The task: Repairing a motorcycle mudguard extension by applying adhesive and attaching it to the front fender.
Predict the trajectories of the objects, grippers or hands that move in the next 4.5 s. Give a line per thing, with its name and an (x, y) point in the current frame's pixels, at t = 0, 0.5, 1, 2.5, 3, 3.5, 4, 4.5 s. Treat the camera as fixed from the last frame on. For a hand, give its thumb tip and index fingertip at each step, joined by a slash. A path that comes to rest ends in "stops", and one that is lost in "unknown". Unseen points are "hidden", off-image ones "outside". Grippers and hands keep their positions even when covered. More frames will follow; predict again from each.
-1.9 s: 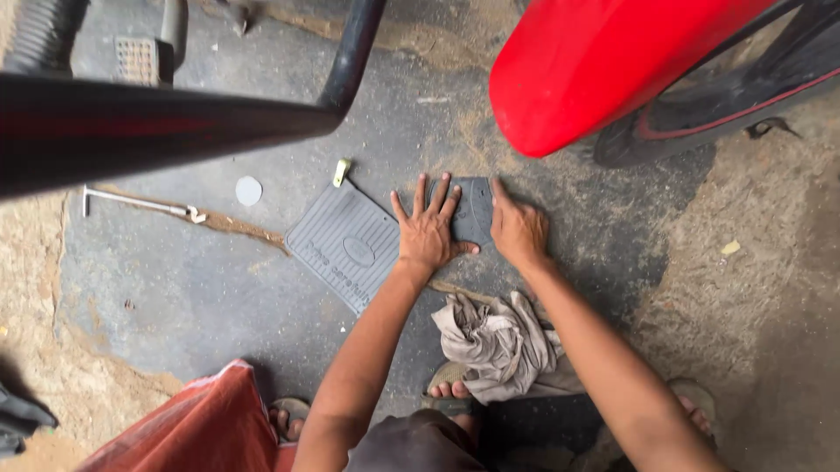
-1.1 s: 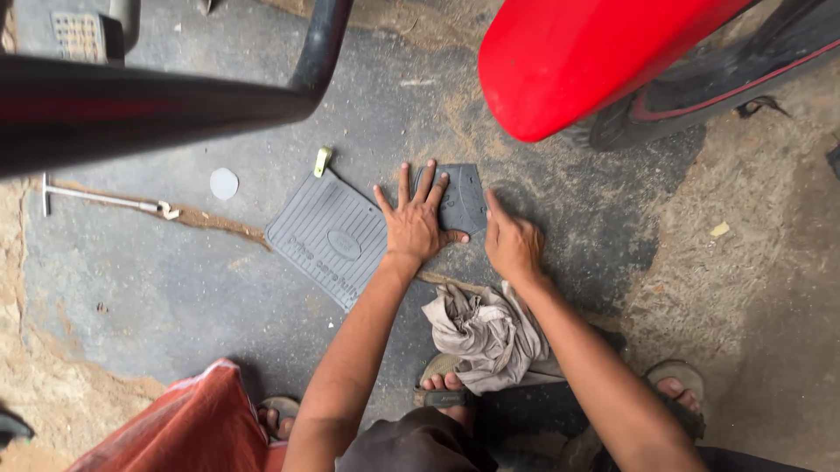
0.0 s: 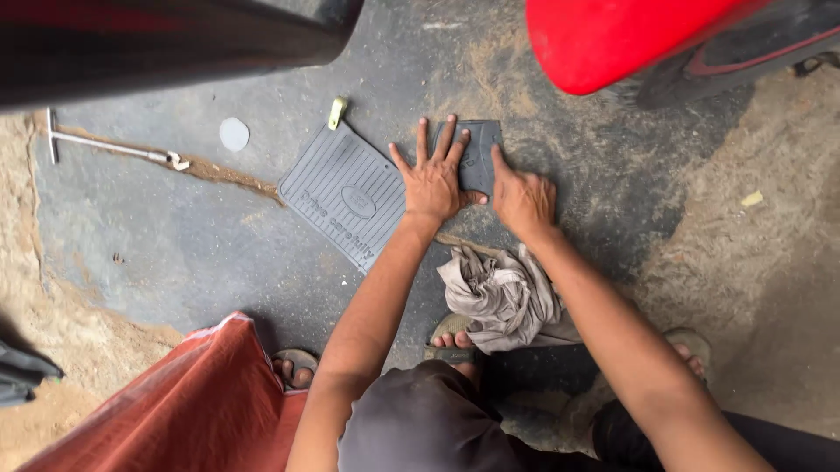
thin hacksaw blade: hidden hidden (553, 187) (486, 94) (490, 97) (491, 82) (462, 99) (477, 88)
left hand: (486, 215)/(463, 140) (482, 215)/(461, 142) (506, 206)/(459, 78) (562, 22)/outside (559, 13)/outside (557, 8)/outside (538, 26)/outside (558, 11)/outside
right hand: (501, 186)/(499, 155) (490, 179)/(486, 155) (558, 153)/(548, 143) (439, 53)/(426, 44) (451, 54)/(423, 64) (456, 49)/(426, 41) (407, 60)/(388, 53) (429, 48)/(405, 23)

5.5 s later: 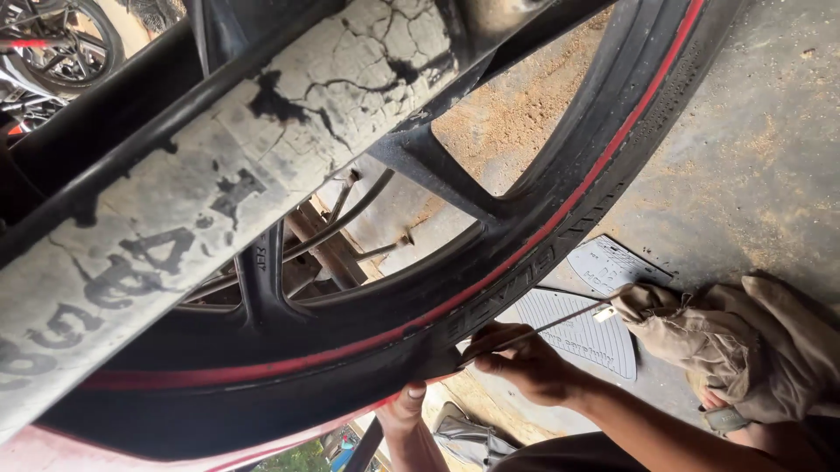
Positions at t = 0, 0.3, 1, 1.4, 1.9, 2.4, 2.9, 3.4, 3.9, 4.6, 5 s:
thin hacksaw blade: (538, 329) (544, 321) (544, 306) (553, 281) (544, 286) (526, 284) (543, 303) (564, 325) (576, 319) (575, 261) (576, 256)
left hand: (420, 379)/(389, 322) (420, 373)/(390, 323) (418, 367)/(384, 315) (437, 347)/(406, 295) (435, 333)/(401, 285) (419, 340)/(386, 288) (434, 353)/(407, 306) (428, 372)/(397, 322) (416, 370)/(382, 323) (425, 358)/(388, 323) (425, 384)/(387, 340)
right hand: (474, 358)/(467, 356) (475, 349)/(469, 346) (463, 324)/(454, 307) (465, 298)/(457, 292) (457, 285)/(450, 270) (450, 297)/(443, 282) (468, 312)/(462, 305) (465, 325)/(453, 318) (471, 326)/(463, 319) (472, 328)/(460, 323) (478, 341)/(467, 334)

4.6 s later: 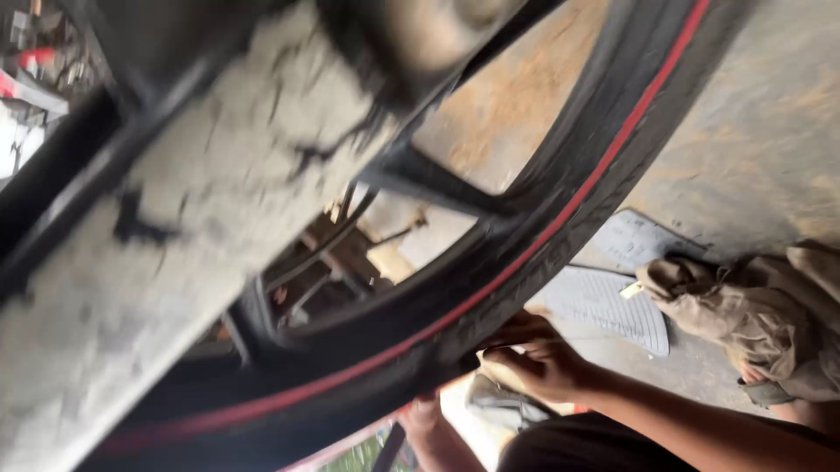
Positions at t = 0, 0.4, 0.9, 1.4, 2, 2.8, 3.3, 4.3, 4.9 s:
thin hacksaw blade: (584, 267) (584, 263) (554, 341) (547, 299) (557, 274) (552, 283) (548, 279) (531, 337) (534, 349)
left hand: (436, 368)/(397, 333) (436, 396)/(396, 352) (424, 386)/(386, 353) (411, 402)/(368, 341) (415, 399)/(374, 343) (419, 382)/(385, 327) (413, 378)/(374, 316) (405, 372)/(369, 300) (406, 389)/(377, 322)
right hand: (480, 341)/(467, 336) (486, 354)/(475, 347) (480, 358)/(473, 357) (465, 337)/(460, 333) (474, 339)/(468, 336) (472, 341)/(464, 344) (470, 336)/(470, 339) (454, 306)/(442, 296) (447, 301)/(441, 290)

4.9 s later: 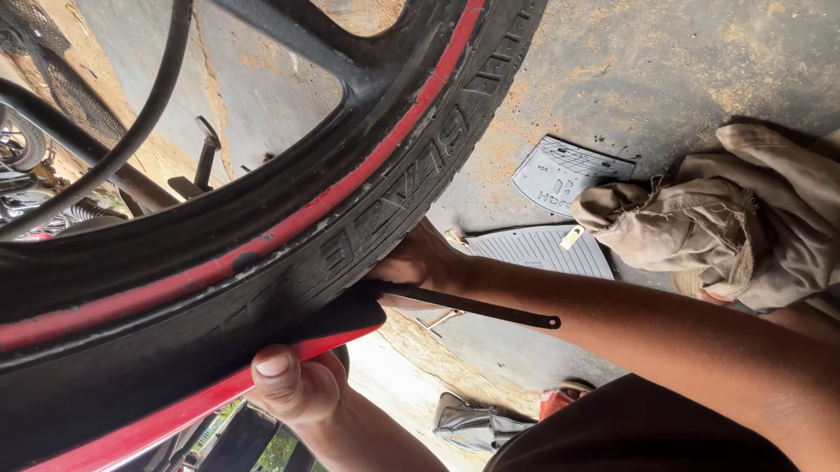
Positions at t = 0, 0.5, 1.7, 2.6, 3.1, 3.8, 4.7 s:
thin hacksaw blade: (466, 304) (468, 305) (472, 290) (480, 255) (452, 210) (554, 264) hidden
left hand: (271, 355)/(225, 279) (272, 361)/(221, 291) (273, 350)/(215, 287) (278, 336)/(214, 269) (277, 364)/(220, 298) (367, 355)/(317, 305) (434, 336)/(419, 315)
right hand: (355, 273)/(343, 259) (353, 277)/(344, 268) (362, 281)/(355, 269) (363, 282)/(346, 266) (374, 319)/(382, 334) (442, 307)/(463, 327) outside

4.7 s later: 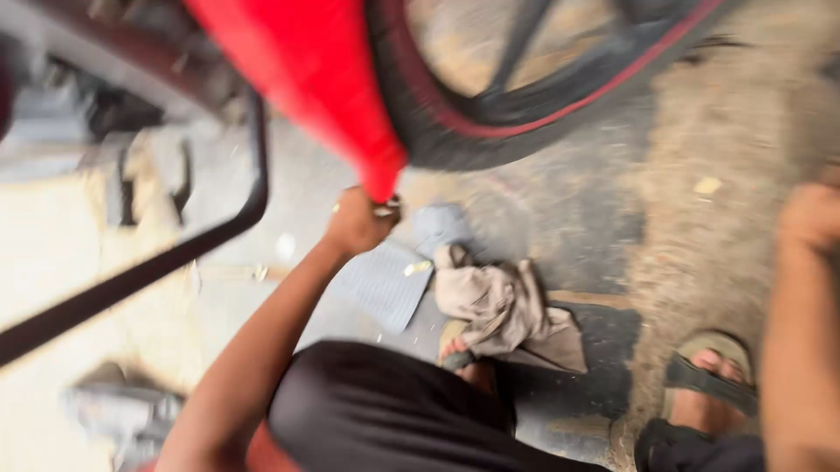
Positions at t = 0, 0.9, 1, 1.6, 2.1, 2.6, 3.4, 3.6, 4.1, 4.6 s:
small dark grey rubber mudguard extension: (441, 227) (441, 227) (441, 227) (441, 227) (468, 229) (451, 265) (413, 374) (425, 372) (449, 269) (385, 273)
thin hacksaw blade: hidden (495, 175) (483, 191) (506, 220) hidden hidden hidden hidden hidden hidden
small white glue bottle: hidden hidden hidden hidden outside outside (362, 337) (259, 416) (569, 199) (539, 175)
left hand: (390, 210)/(386, 196) (470, 255)/(436, 205) (473, 257)/(438, 202) (483, 254)/(446, 194) (473, 261)/(436, 197) (431, 236)/(422, 224) (356, 357)/(371, 332) (382, 343)/(392, 311) (440, 245)/(449, 225) (389, 257)/(393, 240)
right hand: (664, 206)/(670, 204) (504, 187)/(508, 180) (493, 195)/(491, 188) (527, 225)/(504, 215) (544, 261)/(529, 257) outside (530, 239)/(512, 173) (491, 285)/(460, 239) (615, 193)/(621, 171) (554, 297)/(559, 292)

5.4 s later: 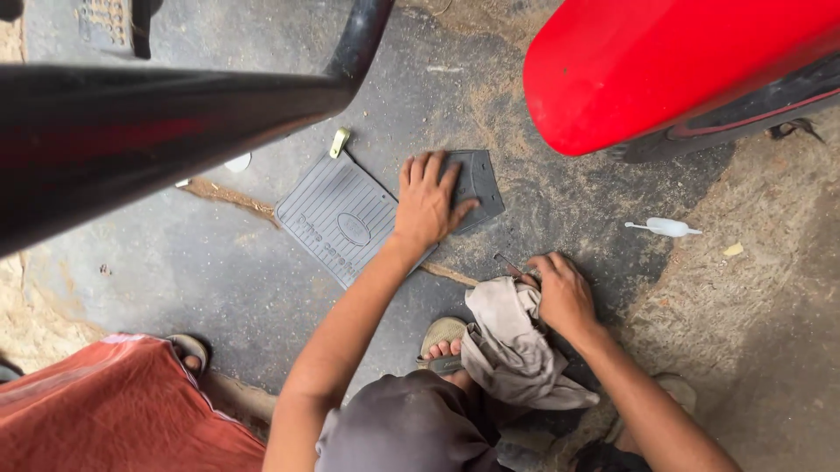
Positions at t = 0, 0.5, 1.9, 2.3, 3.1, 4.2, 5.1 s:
small dark grey rubber mudguard extension: (466, 187) (467, 186) (467, 186) (467, 186) (467, 186) (519, 346) (568, 322)
thin hacksaw blade: (517, 271) (520, 227) hidden hidden hidden hidden hidden
small white glue bottle: (668, 228) (668, 228) (668, 228) (668, 228) (668, 228) (677, 233) outside
left hand: (472, 202)/(455, 162) (481, 220)/(455, 163) (483, 218)/(456, 160) (482, 221)/(455, 164) (481, 219)/(452, 151) (536, 316)/(536, 298) (574, 268)/(579, 234)
right hand: (541, 285)/(529, 266) (529, 236)/(522, 225) (508, 212)/(498, 179) (511, 219)/(496, 187) (528, 246)/(514, 228) (627, 214)/(640, 203) (734, 351)/(772, 295)

